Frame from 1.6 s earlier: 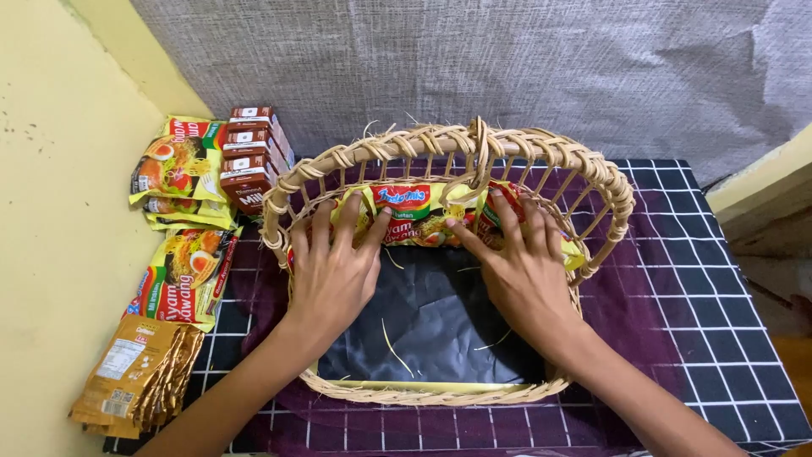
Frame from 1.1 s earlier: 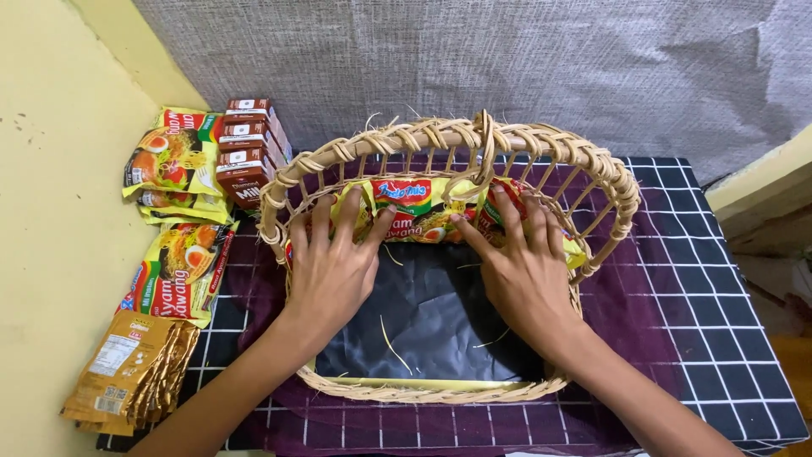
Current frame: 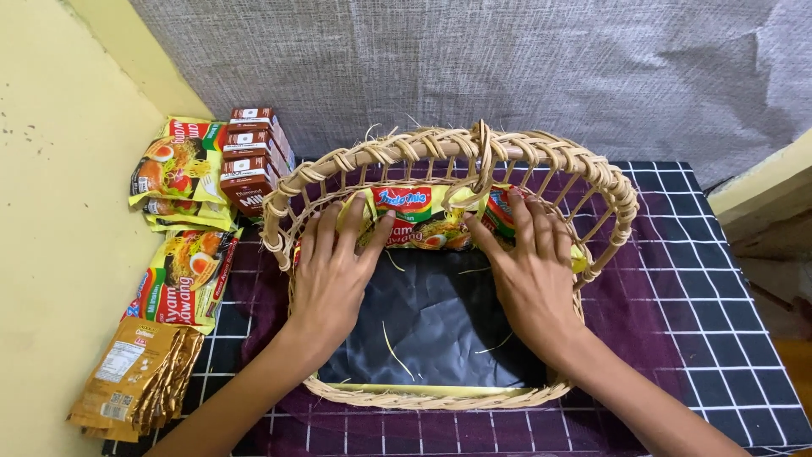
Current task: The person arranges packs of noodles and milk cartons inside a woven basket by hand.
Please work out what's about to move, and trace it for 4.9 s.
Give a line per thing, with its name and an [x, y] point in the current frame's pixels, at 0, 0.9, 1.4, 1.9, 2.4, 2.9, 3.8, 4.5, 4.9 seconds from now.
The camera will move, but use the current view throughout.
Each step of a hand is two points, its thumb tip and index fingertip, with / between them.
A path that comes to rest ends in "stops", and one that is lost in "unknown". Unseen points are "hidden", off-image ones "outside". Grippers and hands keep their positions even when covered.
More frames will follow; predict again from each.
left hand: [347, 269]/[389, 215] [333, 266]/[399, 210] [362, 244]/[387, 210] [361, 260]/[382, 233] [360, 262]/[378, 236] [381, 259]/[394, 227] [397, 260]/[402, 237] [402, 278]/[414, 249] [401, 285]/[418, 258]
right hand: [508, 260]/[475, 224] [507, 256]/[467, 224] [475, 274]/[436, 242] [479, 275]/[441, 241] [480, 277]/[441, 242] [504, 240]/[493, 223] [488, 277]/[439, 240] [497, 266]/[457, 225] [496, 262]/[463, 215]

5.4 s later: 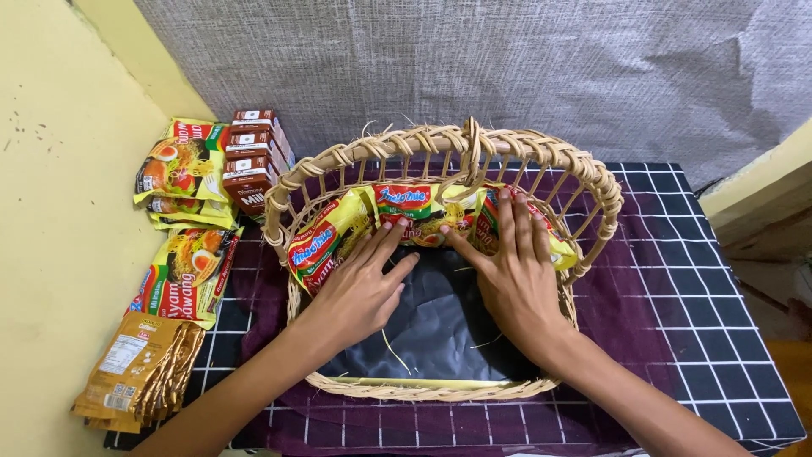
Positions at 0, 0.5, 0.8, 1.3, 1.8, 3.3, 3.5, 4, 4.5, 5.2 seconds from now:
left hand: [395, 286]/[413, 259] [395, 291]/[414, 263] [396, 281]/[413, 253] [394, 282]/[408, 246] [357, 250]/[383, 200] [350, 259]/[396, 222] [356, 254]/[399, 221] [357, 253]/[404, 223] [359, 257]/[402, 227] [361, 262]/[400, 228]
right hand: [491, 266]/[447, 229] [489, 267]/[452, 224] [489, 265]/[453, 225] [491, 262]/[454, 226] [492, 243]/[474, 213] [511, 267]/[455, 226] [516, 265]/[455, 225] [509, 268]/[446, 229] [512, 266]/[448, 228] [514, 273]/[462, 229]

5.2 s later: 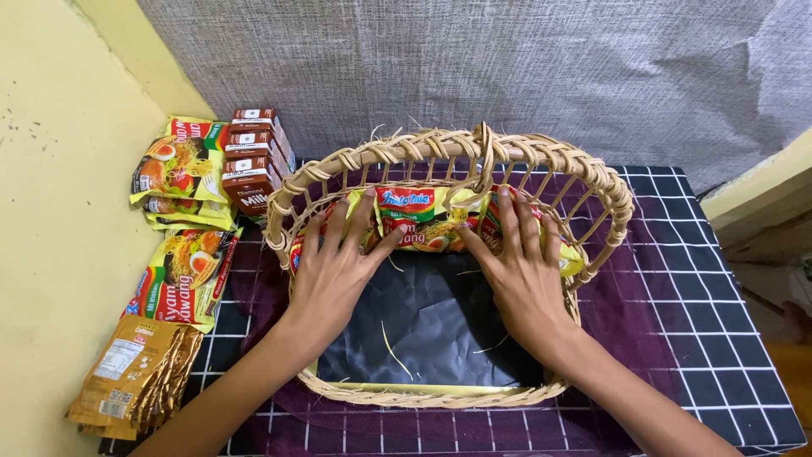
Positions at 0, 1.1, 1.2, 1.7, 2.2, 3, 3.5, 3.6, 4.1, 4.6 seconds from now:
left hand: [362, 264]/[402, 231] [355, 264]/[401, 229] [354, 264]/[400, 231] [353, 266]/[402, 230] [356, 266]/[402, 230] [175, 263]/[153, 228] [216, 277]/[175, 217] [207, 279]/[161, 218] [112, 282]/[110, 232] [222, 286]/[163, 219]
right hand: [516, 277]/[464, 232] [513, 273]/[462, 235] [514, 272]/[462, 236] [512, 270]/[458, 230] [502, 270]/[462, 234] [505, 268]/[471, 230] [482, 272]/[457, 232] [475, 270]/[451, 233] stops

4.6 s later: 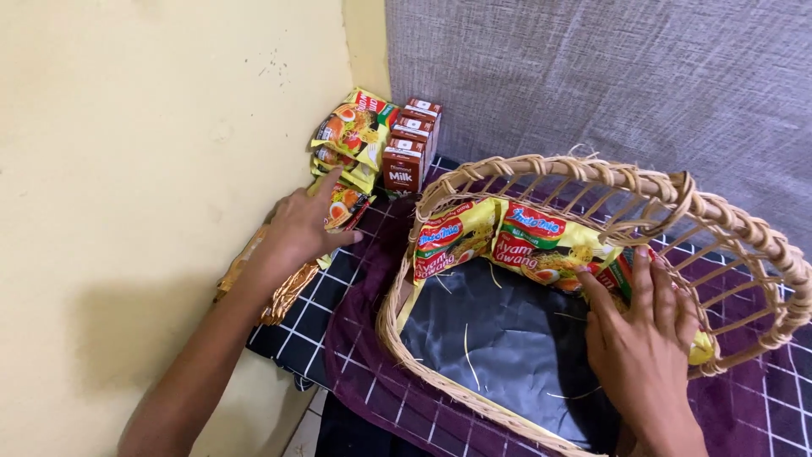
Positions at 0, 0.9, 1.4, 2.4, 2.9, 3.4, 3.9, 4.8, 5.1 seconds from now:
left hand: [362, 238]/[338, 167] [350, 218]/[339, 185] [352, 219]/[344, 193] [263, 151]/[310, 162] [327, 179]/[319, 169] [364, 222]/[348, 163] [351, 208]/[335, 170] [350, 189]/[339, 160] [318, 184]/[315, 152]
right hand: [592, 319]/[583, 274] [592, 323]/[585, 276] [593, 323]/[585, 274] [587, 323]/[585, 275] [585, 323]/[585, 274] [587, 324]/[586, 276] [588, 325]/[587, 276] [589, 323]/[587, 278] [596, 306]/[599, 269]

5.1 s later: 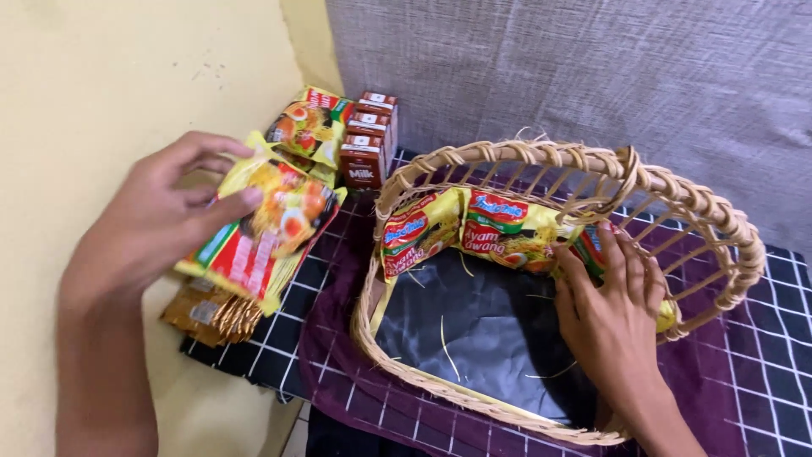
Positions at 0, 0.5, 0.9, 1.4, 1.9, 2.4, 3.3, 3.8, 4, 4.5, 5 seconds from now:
yellow Indomie noodle pack: [264, 226] [444, 276] [435, 251] [437, 258] [427, 259] [429, 256] [433, 253] [429, 251] stops
left hand: [260, 194]/[256, 159] [434, 309]/[451, 270] [434, 269]/[422, 229] [400, 276]/[406, 245] [383, 273]/[380, 261] [389, 265]/[381, 253] [412, 284]/[361, 215] [429, 267]/[385, 222] [426, 263]/[384, 219] [433, 275]/[382, 219] [426, 271]/[377, 216]
right hand: [561, 286]/[561, 250] [452, 331]/[476, 249] [470, 256]/[462, 226] [503, 235]/[480, 218] [462, 266]/[471, 253] [447, 286]/[449, 281] [459, 275]/[454, 256] [450, 281]/[456, 282] [447, 289]/[451, 291] [449, 286]/[450, 285] [464, 270]/[485, 289]

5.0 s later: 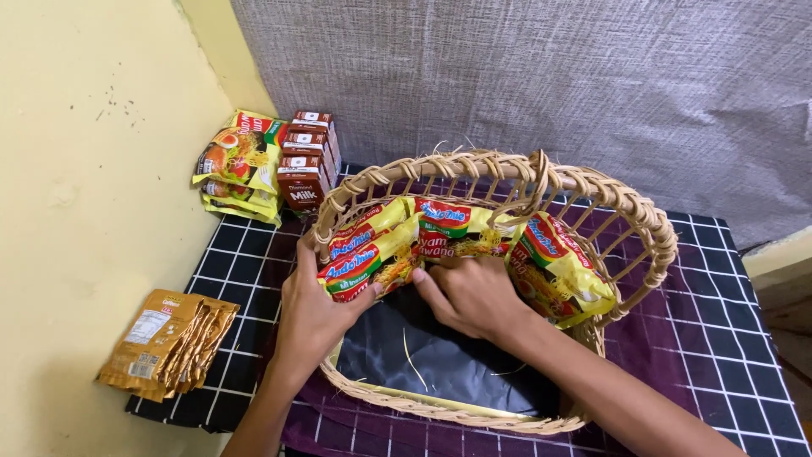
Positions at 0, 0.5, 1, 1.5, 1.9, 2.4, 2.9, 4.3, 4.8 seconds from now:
left hand: [379, 286]/[323, 237] [378, 287]/[322, 241] [377, 285]/[321, 239] [362, 305]/[318, 241] [358, 303]/[340, 272] [357, 302]/[337, 279] [319, 287]/[316, 277] [331, 245]/[314, 222] [328, 248]/[314, 221]
right hand: [417, 280]/[441, 294] [430, 258]/[452, 279] [408, 291]/[410, 289] [408, 299]/[405, 288] [407, 306]/[382, 283] [413, 297]/[384, 276] [418, 294]/[380, 274] stops

